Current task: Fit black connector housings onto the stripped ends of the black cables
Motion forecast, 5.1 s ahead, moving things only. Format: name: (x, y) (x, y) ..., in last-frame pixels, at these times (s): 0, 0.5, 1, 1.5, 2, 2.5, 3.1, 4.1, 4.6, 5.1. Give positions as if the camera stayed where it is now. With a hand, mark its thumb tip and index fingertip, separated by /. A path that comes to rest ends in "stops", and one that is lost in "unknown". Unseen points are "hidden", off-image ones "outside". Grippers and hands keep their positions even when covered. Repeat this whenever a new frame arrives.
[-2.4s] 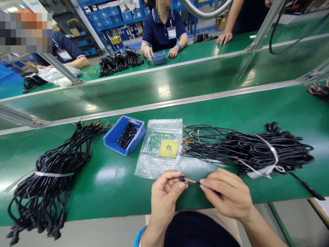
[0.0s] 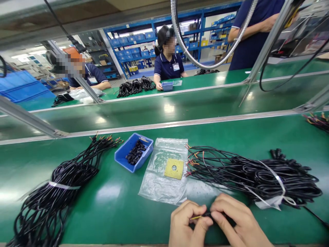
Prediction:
black connector housing: (207, 215) (208, 214) (209, 214) (211, 214) (211, 215) (213, 227) (215, 245) stops
black cable with stripped end: (210, 215) (210, 214) (214, 218) (216, 215) (216, 215) (217, 225) (220, 240) stops
black connector housing: hidden hidden hidden hidden hidden hidden hidden (141, 146) (162, 168) (195, 202)
black cable with stripped end: hidden hidden hidden hidden hidden hidden (195, 204) (197, 204) (198, 205) (211, 207)
left hand: (209, 217)/(206, 218) (212, 219)/(213, 222) (218, 223)/(218, 219) (205, 216)/(201, 203) (203, 219)/(199, 202) (213, 241)/(219, 225) (162, 206)/(169, 205) (141, 149)/(141, 145) (177, 170)/(184, 166) (196, 204)/(192, 197)
right hand: (216, 211)/(214, 218) (214, 214)/(216, 226) (219, 217)/(220, 227) (220, 215)/(221, 223) (219, 218)/(220, 226) (225, 225)/(218, 228) (201, 209)/(195, 203) (202, 207)/(196, 205) (203, 207)/(196, 204) (215, 209)/(212, 209)

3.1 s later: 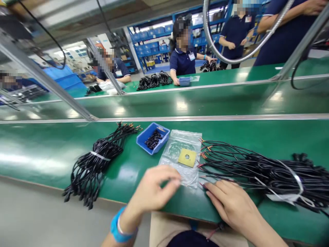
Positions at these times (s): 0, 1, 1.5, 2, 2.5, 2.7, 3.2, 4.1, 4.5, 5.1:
black connector housing: hidden (159, 133) (178, 154) (205, 184) (205, 183) (206, 185) (211, 188) (218, 197) (218, 195) (216, 194)
black cable with stripped end: (205, 187) (207, 189) (207, 189) (220, 189) (219, 188) (220, 188) (220, 192) (222, 198) (222, 196) (220, 194)
left hand: (178, 180)/(184, 181) (160, 136)/(159, 133) (190, 158)/(196, 156) (206, 185)/(203, 181) (207, 184)/(204, 178) (208, 187)/(206, 181) (216, 192)/(212, 186) (220, 198)/(221, 198) (219, 199)/(220, 198) (219, 197)/(218, 197)
right hand: (210, 192)/(204, 187) (211, 191)/(205, 190) (212, 191)/(205, 188) (225, 192)/(222, 191) (223, 191)/(220, 191) (224, 190)/(219, 189) (223, 195)/(220, 191) (227, 197)/(222, 199) (227, 194)/(223, 196) (226, 195)/(221, 194)

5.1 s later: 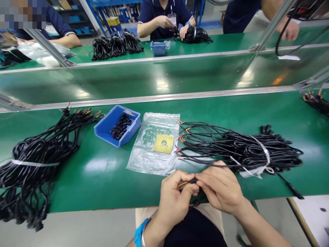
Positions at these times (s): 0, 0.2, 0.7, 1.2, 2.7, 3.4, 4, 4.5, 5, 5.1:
black connector housing: (193, 180) (196, 182) (197, 182) (194, 204) hidden hidden hidden hidden hidden hidden
black cable with stripped end: (197, 180) (200, 182) (202, 181) (210, 192) hidden hidden hidden hidden hidden hidden
black connector housing: hidden hidden hidden hidden hidden hidden (149, 148) (161, 168) (172, 188) (172, 187)
black cable with stripped end: hidden hidden hidden hidden (179, 178) (177, 190) (178, 189) (180, 189) (188, 195) (188, 197)
left hand: (196, 183)/(195, 183) (198, 185)/(197, 185) (201, 190)/(195, 172) (214, 218)/(213, 193) (162, 179)/(164, 180) (118, 124)/(117, 123) (151, 151)/(153, 144) (169, 145)/(174, 143) (172, 192)/(172, 182) (174, 192)/(172, 183)

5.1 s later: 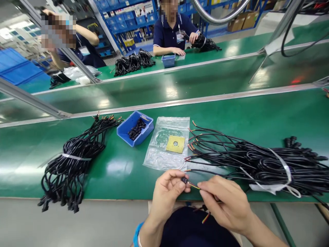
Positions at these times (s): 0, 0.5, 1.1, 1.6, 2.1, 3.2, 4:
black connector housing: (185, 180) (187, 182) (196, 185) (200, 187) (202, 187) stops
black cable with stripped end: (200, 189) (199, 186) (203, 185) (204, 187) (206, 188) (205, 186) (208, 187)
left hand: (186, 184)/(184, 178) (189, 185)/(188, 179) (200, 190)/(199, 183) (201, 189)/(205, 182) (199, 189)/(207, 183) (202, 189)/(205, 186) (199, 191)/(195, 171)
right hand: (205, 192)/(200, 189) (203, 187)/(199, 187) (211, 188)/(206, 186) (211, 189)/(208, 194) (211, 189)/(211, 197) (209, 188)/(205, 187) (211, 188)/(208, 189)

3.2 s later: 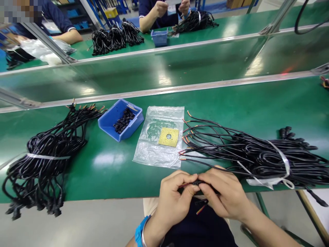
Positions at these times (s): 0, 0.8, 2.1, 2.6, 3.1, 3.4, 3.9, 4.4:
black connector housing: (196, 183) (199, 183) (201, 208) hidden hidden hidden hidden hidden
black cable with stripped end: (200, 183) (203, 183) (209, 206) hidden hidden hidden hidden hidden
black connector housing: hidden hidden hidden hidden hidden (148, 128) (160, 146) (176, 170)
black cable with stripped end: hidden hidden hidden (185, 179) (188, 177) (188, 176) (190, 177) (194, 185)
left hand: (197, 185)/(200, 182) (194, 187)/(190, 167) (190, 185)/(195, 174) (117, 134)/(121, 130) (122, 114)/(124, 112) (144, 129)/(148, 125) (173, 137)/(180, 132) (180, 177)/(176, 165)
right hand: (204, 184)/(200, 183) (206, 183)/(203, 185) (214, 192)/(202, 192) (193, 175)/(186, 175) (193, 177)/(188, 175) (192, 175)/(190, 176) (196, 177)/(191, 178) (200, 188)/(194, 182)

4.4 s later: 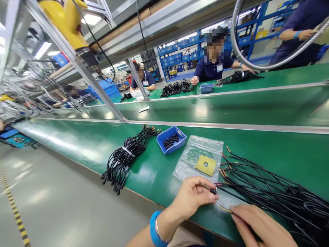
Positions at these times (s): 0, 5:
black connector housing: (213, 191) (231, 210)
left hand: (217, 197)/(213, 188) (237, 217)/(236, 214)
right hand: (237, 216)/(231, 210) (241, 221)/(234, 221)

